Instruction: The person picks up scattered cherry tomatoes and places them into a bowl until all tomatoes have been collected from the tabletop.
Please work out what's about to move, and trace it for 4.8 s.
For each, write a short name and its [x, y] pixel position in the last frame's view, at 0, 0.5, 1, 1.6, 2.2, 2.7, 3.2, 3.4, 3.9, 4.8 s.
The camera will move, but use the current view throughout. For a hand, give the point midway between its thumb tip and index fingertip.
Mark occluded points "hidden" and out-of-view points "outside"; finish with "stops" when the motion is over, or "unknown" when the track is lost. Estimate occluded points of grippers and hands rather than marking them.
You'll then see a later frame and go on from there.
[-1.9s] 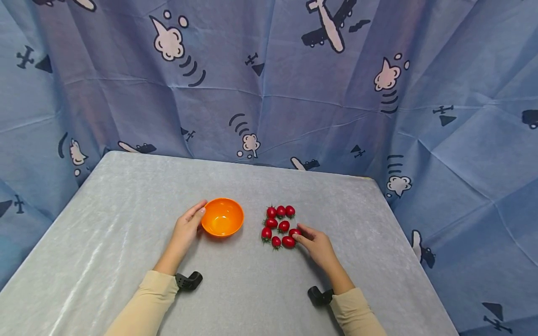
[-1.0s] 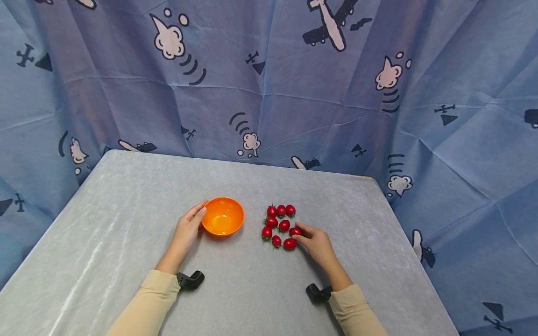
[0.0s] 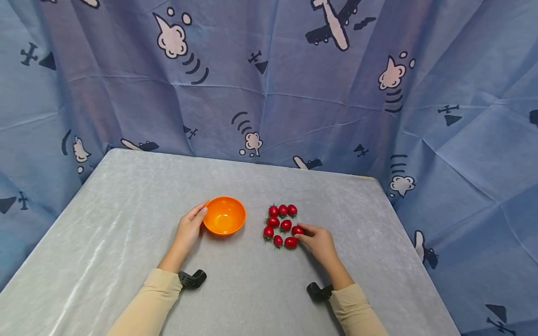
red cherry tomato: [298, 231] [299, 229] [297, 226] [289, 223] [281, 222] [274, 219] [265, 216] [262, 215] [254, 212] [234, 208]
right hand: [305, 229] [307, 227] [304, 225] [296, 223] [288, 221] [281, 218] [273, 215] [270, 214] [261, 211] [242, 207]

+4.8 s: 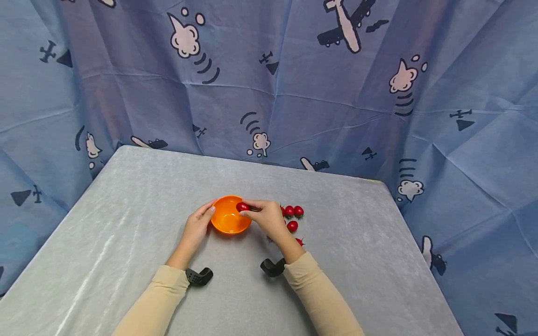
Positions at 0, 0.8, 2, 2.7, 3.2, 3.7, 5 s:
red cherry tomato: [242, 207] [231, 207] [224, 213] [224, 215] [224, 217] [224, 220] [226, 223]
right hand: [249, 207] [239, 206] [233, 212] [232, 215] [232, 217] [232, 221] [244, 213]

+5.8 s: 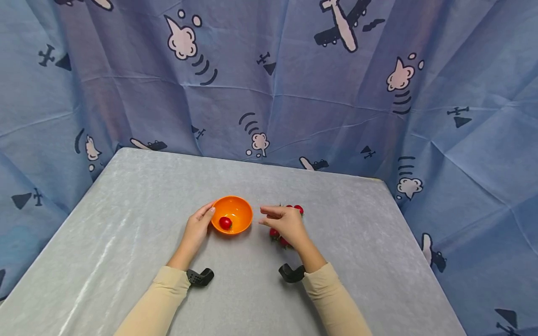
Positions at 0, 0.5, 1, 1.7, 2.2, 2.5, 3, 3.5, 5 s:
red cherry tomato: [295, 243] [295, 243] [295, 243] [295, 243] [295, 241] [295, 241] [294, 241] [294, 235] [276, 222]
right hand: [269, 214] [285, 219] [299, 224] [303, 232] [303, 237] [302, 239] [302, 239] [301, 234] [284, 222]

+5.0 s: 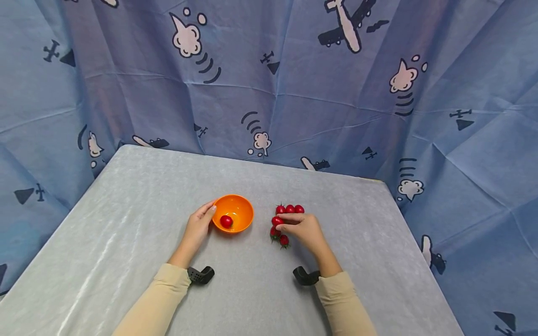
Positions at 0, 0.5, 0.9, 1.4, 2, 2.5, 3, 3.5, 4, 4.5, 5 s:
red cherry tomato: [277, 221] [270, 217] [263, 213] [254, 210] [245, 208] [240, 207] [238, 206] [235, 206] [231, 207] [229, 208] [227, 210]
right hand: [285, 221] [277, 216] [271, 213] [263, 209] [254, 207] [249, 206] [247, 205] [244, 205] [240, 207] [238, 207] [235, 208]

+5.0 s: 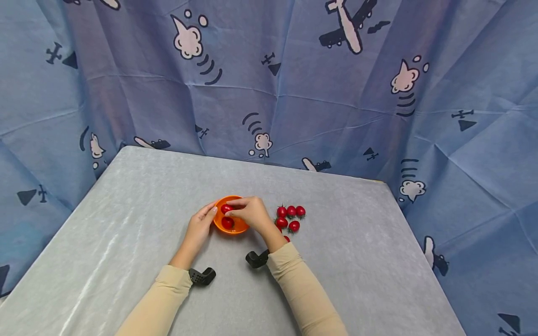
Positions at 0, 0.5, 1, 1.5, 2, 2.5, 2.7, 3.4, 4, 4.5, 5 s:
right hand: [236, 209] [235, 210] [234, 212] [234, 214] [235, 211] [248, 211] [255, 212] [286, 213] [299, 216] [304, 220] [304, 222]

